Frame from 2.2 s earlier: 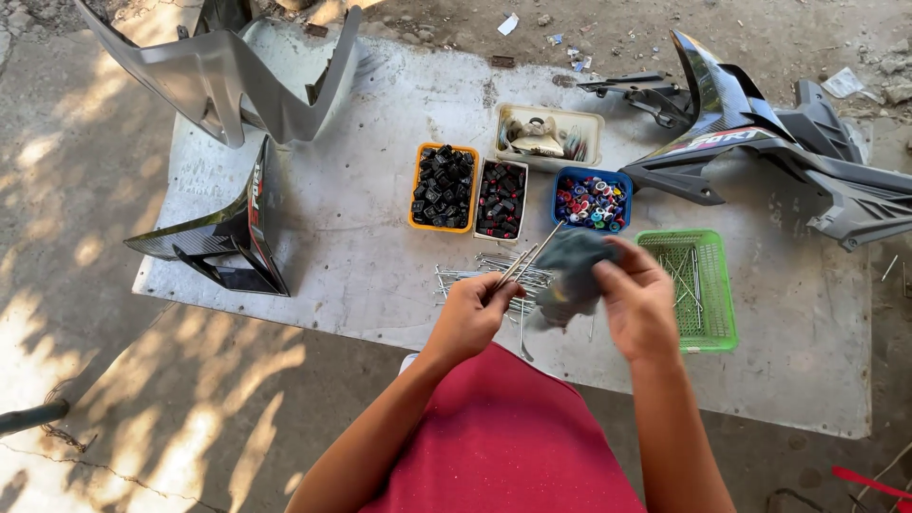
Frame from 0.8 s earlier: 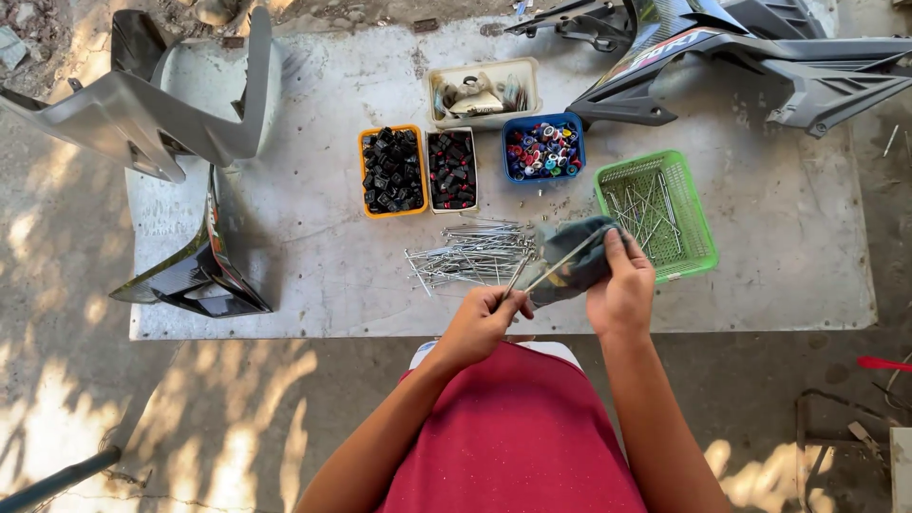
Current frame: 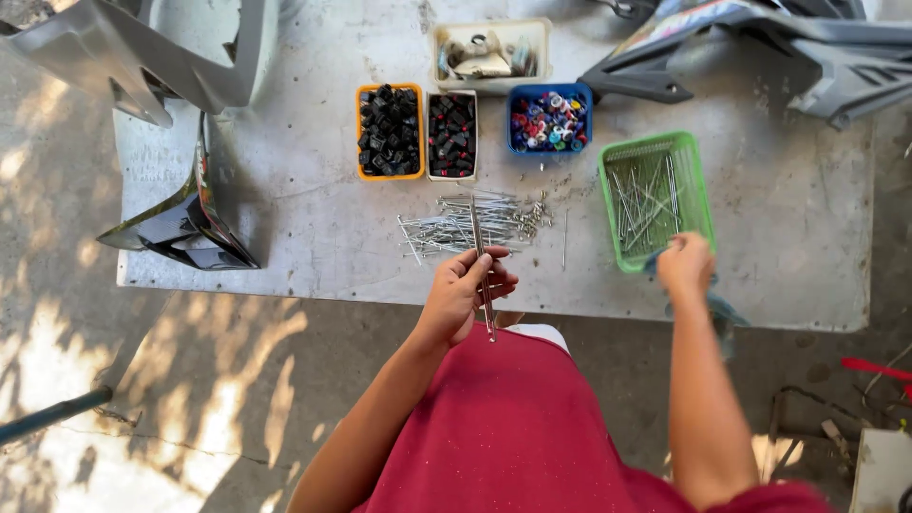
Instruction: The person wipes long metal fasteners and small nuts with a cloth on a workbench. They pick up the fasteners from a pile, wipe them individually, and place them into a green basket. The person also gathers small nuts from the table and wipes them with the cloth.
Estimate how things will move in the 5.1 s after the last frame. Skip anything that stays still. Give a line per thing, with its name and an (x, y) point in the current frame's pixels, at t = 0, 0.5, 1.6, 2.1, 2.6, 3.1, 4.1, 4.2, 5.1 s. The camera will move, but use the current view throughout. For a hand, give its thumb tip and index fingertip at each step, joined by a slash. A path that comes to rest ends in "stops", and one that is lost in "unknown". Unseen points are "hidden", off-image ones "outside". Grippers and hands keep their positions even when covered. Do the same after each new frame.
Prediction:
dark grey-green cloth: (712, 306) (473, 308) (442, 288) (437, 273) (449, 270) (434, 280) (444, 283) (453, 275) (429, 252)
small bunch of long metal spokes: (482, 271) (442, 229) (445, 260) (413, 264) (351, 479) (256, 383) (270, 468) (277, 458) (414, 269)
left hand: (488, 257)/(504, 249) (441, 222)/(467, 218) (431, 310)/(432, 319) (410, 295)/(402, 316) (358, 418)/(378, 422) outside (313, 446)/(305, 464) (328, 344)/(329, 352) (411, 272)/(419, 281)
right hand: (679, 244)/(670, 242) (484, 284)/(478, 288) (483, 235)/(499, 220) (445, 235)/(472, 195) (545, 221)/(484, 223) (507, 220)/(459, 228) (513, 220)/(465, 230) (510, 220)/(464, 230) (434, 248)/(468, 202)

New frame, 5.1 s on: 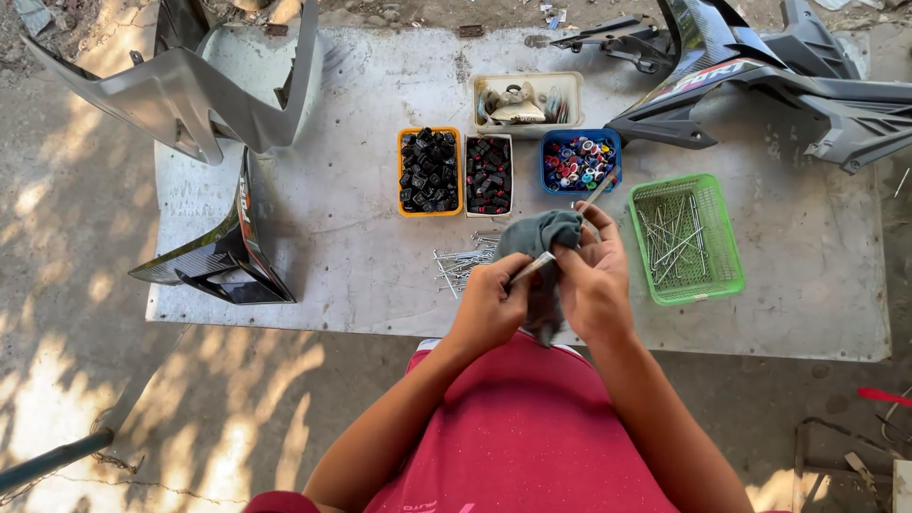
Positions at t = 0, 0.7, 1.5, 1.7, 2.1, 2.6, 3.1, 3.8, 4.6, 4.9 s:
dark grey-green cloth: (542, 254) (559, 277) (650, 279) (653, 282) (769, 341) (694, 332) (649, 317) (663, 360) (618, 353) (589, 341)
small bunch of long metal spokes: (533, 268) (533, 268) (597, 306) (631, 303) (688, 333) (696, 303) (653, 261) (719, 255) (581, 261) (539, 243)
left hand: (530, 271)/(539, 280) (541, 278)/(541, 303) (596, 319)/(591, 343) (626, 313)/(618, 344) (690, 345)/(655, 363) (681, 317)/(661, 336) (674, 261)/(678, 278) (730, 264)/(721, 284) (590, 226)/(586, 248) (545, 231)/(554, 252)
right hand: (549, 249)/(580, 207) (571, 247)/(573, 233) (705, 260)/(705, 245) (666, 279)/(666, 265) (838, 351)/(837, 331) (722, 308)/(712, 294) (666, 300)/(653, 290) (686, 343)/(672, 340) (606, 332)/(598, 301) (566, 317)/(565, 321)

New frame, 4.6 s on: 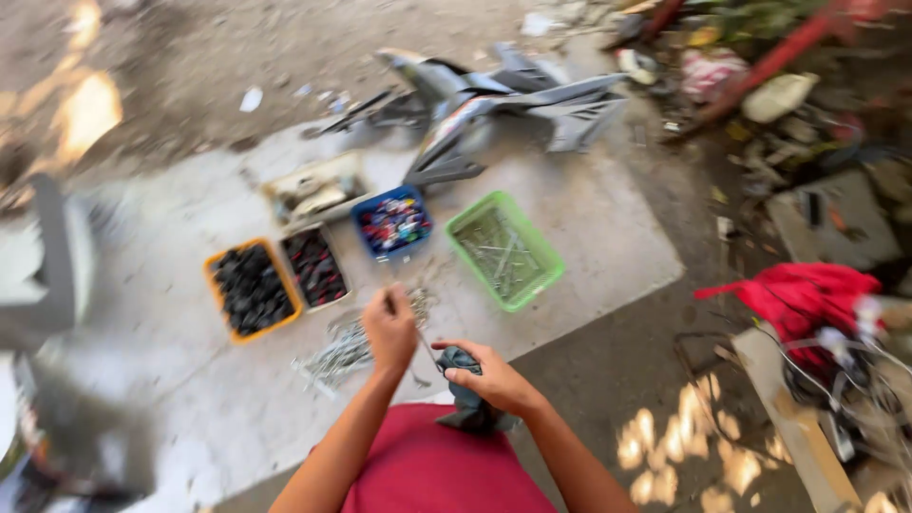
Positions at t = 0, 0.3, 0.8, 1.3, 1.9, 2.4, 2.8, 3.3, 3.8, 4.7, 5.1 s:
dark grey-green cloth: (467, 392) (444, 391) (530, 341) (474, 362) (487, 311) (476, 303) (516, 299) (414, 344) (379, 358) (377, 354) (405, 295)
small bunch of long metal spokes: (405, 322) (362, 322) (384, 333) (391, 323) (361, 305) (406, 311) (410, 319) (392, 306) (342, 313) (348, 295) (332, 308)
left hand: (397, 289)/(405, 308) (363, 309)/(380, 324) (380, 332)/(396, 328) (390, 312)/(393, 307) (365, 316)/(370, 300) (405, 309)/(412, 305) (411, 323)/(419, 320) (396, 306)/(396, 305) (349, 319)/(352, 319) (363, 312)/(366, 317) (339, 315)/(347, 334)
right hand: (447, 380)/(436, 351) (415, 379)/(417, 383) (516, 295)/(523, 301) (458, 337)/(467, 345) (480, 273)/(486, 276) (483, 263)/(489, 269) (516, 261)/(530, 261) (421, 328)/(412, 307) (358, 357)/(365, 353) (359, 338)/(367, 332) (427, 255)/(422, 256)

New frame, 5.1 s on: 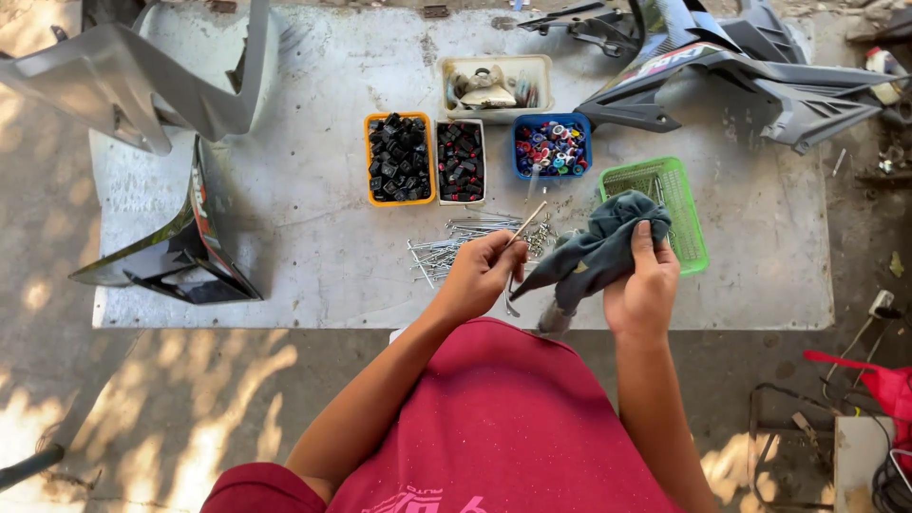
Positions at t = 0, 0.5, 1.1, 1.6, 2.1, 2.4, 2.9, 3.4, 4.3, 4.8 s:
dark grey-green cloth: (596, 252) (642, 209) (527, 318) (574, 297) (601, 306) (657, 289) (564, 275) (507, 296) (544, 249) (587, 329)
small bunch of long metal spokes: (522, 235) (539, 277) (509, 219) (528, 242) (549, 258) (537, 271) (531, 249) (507, 230) (528, 286) (570, 231)
left hand: (525, 245)/(526, 268) (538, 270)/(544, 298) (535, 205)/(546, 201) (576, 236)/(574, 234) (574, 257)/(571, 253) (539, 279)/(549, 269) (536, 247)/(535, 249) (511, 242)/(516, 237) (518, 321)/(502, 326) (572, 281)/(569, 298)
right hand: (646, 220)/(638, 219) (725, 186)/(713, 183) (520, 298)/(511, 304) (564, 262)/(564, 265) (595, 268)/(599, 275) (656, 250)/(664, 254) (571, 272)/(572, 248) (507, 288)/(507, 284) (572, 224)/(574, 222) (567, 298)/(567, 298)

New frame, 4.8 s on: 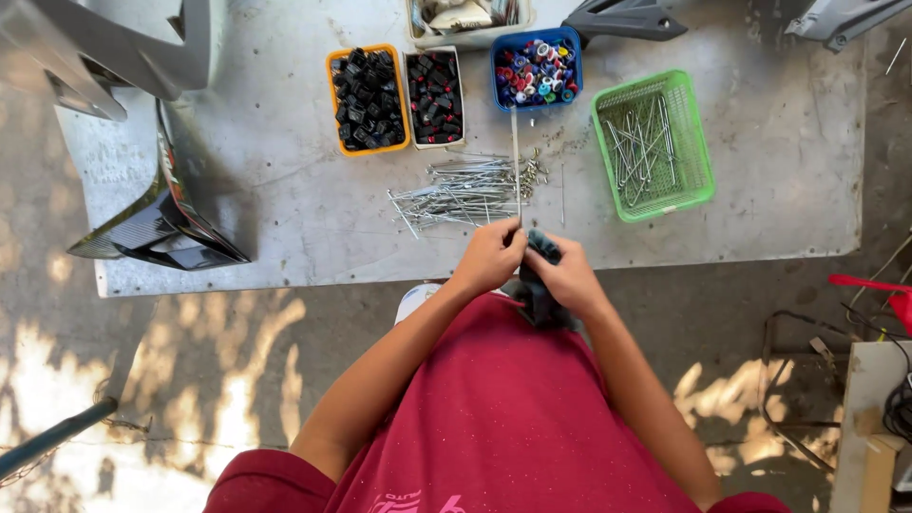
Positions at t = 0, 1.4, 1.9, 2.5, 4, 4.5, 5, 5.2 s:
dark grey-green cloth: (539, 285) (516, 244) (501, 226) (467, 173) (466, 188) (500, 172) (613, 178) (679, 188)
long metal spoke: hidden hidden (483, 217) (457, 183) (455, 122) (484, 136) (607, 119) (643, 121)
left hand: (521, 235)/(519, 253) (492, 237)/(478, 231) (478, 230)/(480, 220) (453, 175)/(455, 177) (456, 124)/(465, 129) (488, 130)/(497, 133) (478, 169)/(472, 163) (461, 201)/(467, 184)
right hand: (517, 253)/(518, 253) (519, 225)/(521, 221) (505, 216)/(508, 203) (463, 167)/(461, 169) (465, 187)/(456, 182) (505, 147)/(494, 153) (609, 153)/(614, 160) (646, 169)/(675, 141)

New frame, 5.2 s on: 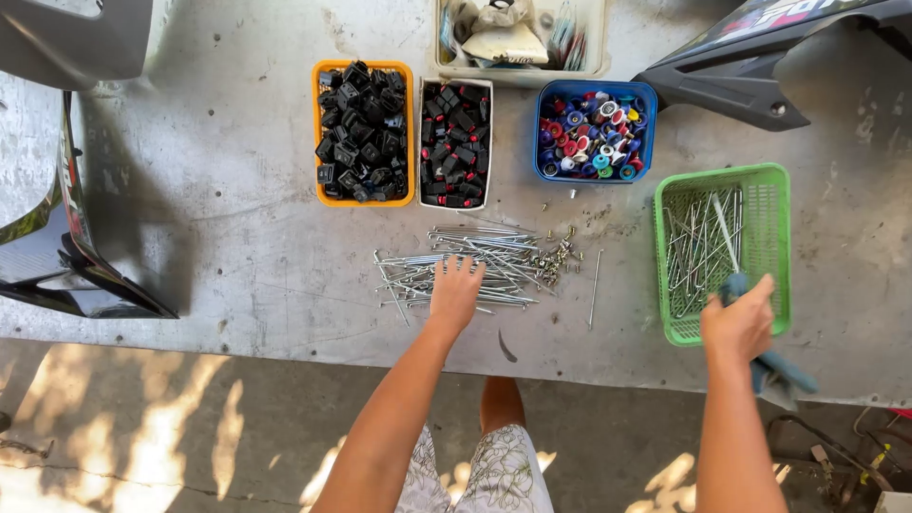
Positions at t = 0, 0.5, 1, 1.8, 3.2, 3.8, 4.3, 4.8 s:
dark grey-green cloth: (755, 342) (556, 329) (509, 310) (518, 298) (536, 317) (496, 355) (538, 368) (542, 359)
long metal spoke: hidden hidden (504, 263) (508, 312) (516, 327) (528, 252) (456, 267) (545, 277)
left hand: (469, 288)/(480, 267) (470, 261)/(473, 257) (477, 298)/(486, 298) (497, 328)/(501, 351) (524, 344)/(503, 319) (525, 287)/(525, 284) (461, 271)/(467, 277) (545, 296)/(546, 299)
right hand: (716, 299)/(765, 277) (568, 319)/(585, 300) (513, 316)/(522, 304) (534, 295)/(535, 286) (558, 292)/(549, 295) (528, 321)/(510, 327) (548, 335)/(536, 362) (550, 329)/(541, 331)

